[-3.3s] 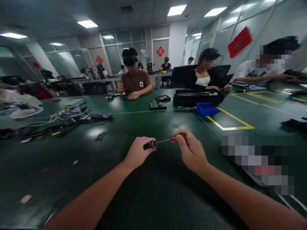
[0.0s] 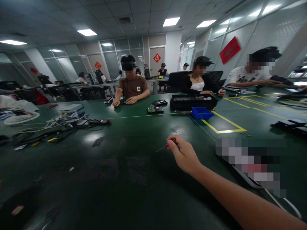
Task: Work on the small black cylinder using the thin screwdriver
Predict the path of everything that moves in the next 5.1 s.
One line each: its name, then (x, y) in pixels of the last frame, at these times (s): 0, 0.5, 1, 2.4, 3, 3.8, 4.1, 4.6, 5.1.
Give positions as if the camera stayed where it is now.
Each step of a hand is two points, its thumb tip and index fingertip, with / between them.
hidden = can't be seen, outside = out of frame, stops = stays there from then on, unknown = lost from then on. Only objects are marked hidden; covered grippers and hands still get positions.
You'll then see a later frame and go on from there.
right hand: (169, 141)/(166, 142) (168, 141)/(166, 142) (168, 141)/(166, 142) (169, 142)/(166, 141) (168, 144)/(165, 145) (171, 136)/(168, 139) (173, 134)/(170, 139) (169, 141)/(166, 141) (169, 141)/(166, 142)

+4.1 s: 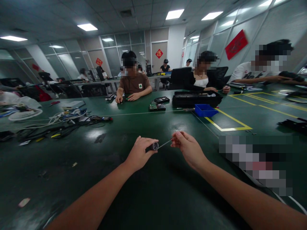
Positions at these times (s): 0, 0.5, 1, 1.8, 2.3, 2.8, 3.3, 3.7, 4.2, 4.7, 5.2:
small black cylinder: (153, 147) (151, 146) (151, 145) (152, 147) (152, 146) (151, 146) (150, 144) (151, 146) (152, 147) (148, 141) (156, 151)
left hand: (156, 151)/(159, 141) (154, 149)/(157, 140) (154, 148)/(156, 140) (155, 151)/(158, 141) (156, 150)/(157, 140) (153, 149)/(157, 140) (153, 148)/(156, 139) (154, 149)/(156, 139) (155, 151)/(157, 141) (152, 145)/(152, 136) (162, 153)/(161, 150)
right hand: (176, 131)/(172, 136) (171, 138)/(168, 138) (172, 138)/(169, 139) (172, 139)/(168, 141) (173, 137)/(171, 137) (176, 133)/(173, 137) (171, 138)/(169, 140) (175, 136)/(173, 139) (174, 138)/(172, 141) (176, 137)/(174, 140) (177, 136)/(176, 137)

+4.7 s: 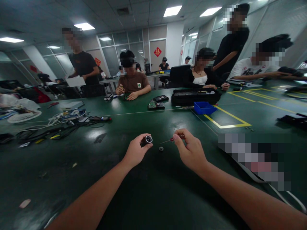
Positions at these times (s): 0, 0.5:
small black cylinder: (147, 140) (155, 150)
left hand: (151, 144)/(151, 135) (161, 152)/(160, 149)

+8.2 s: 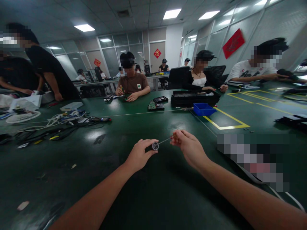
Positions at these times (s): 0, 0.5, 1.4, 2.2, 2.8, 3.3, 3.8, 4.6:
thin red-handled screwdriver: (171, 137) (167, 141) (167, 141) (168, 143) (167, 139) (171, 138) (168, 139) (168, 143)
right hand: (176, 131)/(173, 134) (170, 138)/(168, 138) (168, 139)/(168, 139) (170, 138)/(168, 139) (171, 136)/(170, 137) (176, 131)/(173, 134) (172, 136)/(169, 136) (171, 139)/(168, 137)

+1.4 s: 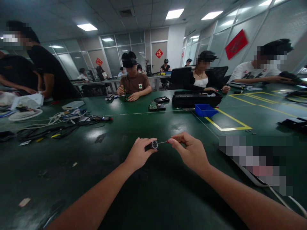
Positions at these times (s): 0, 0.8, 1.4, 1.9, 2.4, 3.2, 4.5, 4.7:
right hand: (170, 140)/(170, 140) (172, 138)/(169, 139) (172, 136)/(171, 137) (178, 131)/(174, 135) (174, 136)/(171, 137) (172, 139)/(169, 137) (176, 133)/(174, 136) (177, 133)/(174, 136)

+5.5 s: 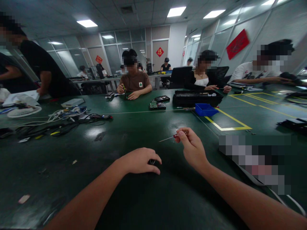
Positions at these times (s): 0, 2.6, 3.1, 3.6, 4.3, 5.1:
small black cylinder: hidden hidden hidden (46, 153) (150, 141) (150, 142)
right hand: (180, 131)/(177, 133) (178, 131)/(174, 135) (177, 131)/(174, 136) (176, 132)/(173, 136) (171, 136)/(169, 138) (173, 136)/(169, 134)

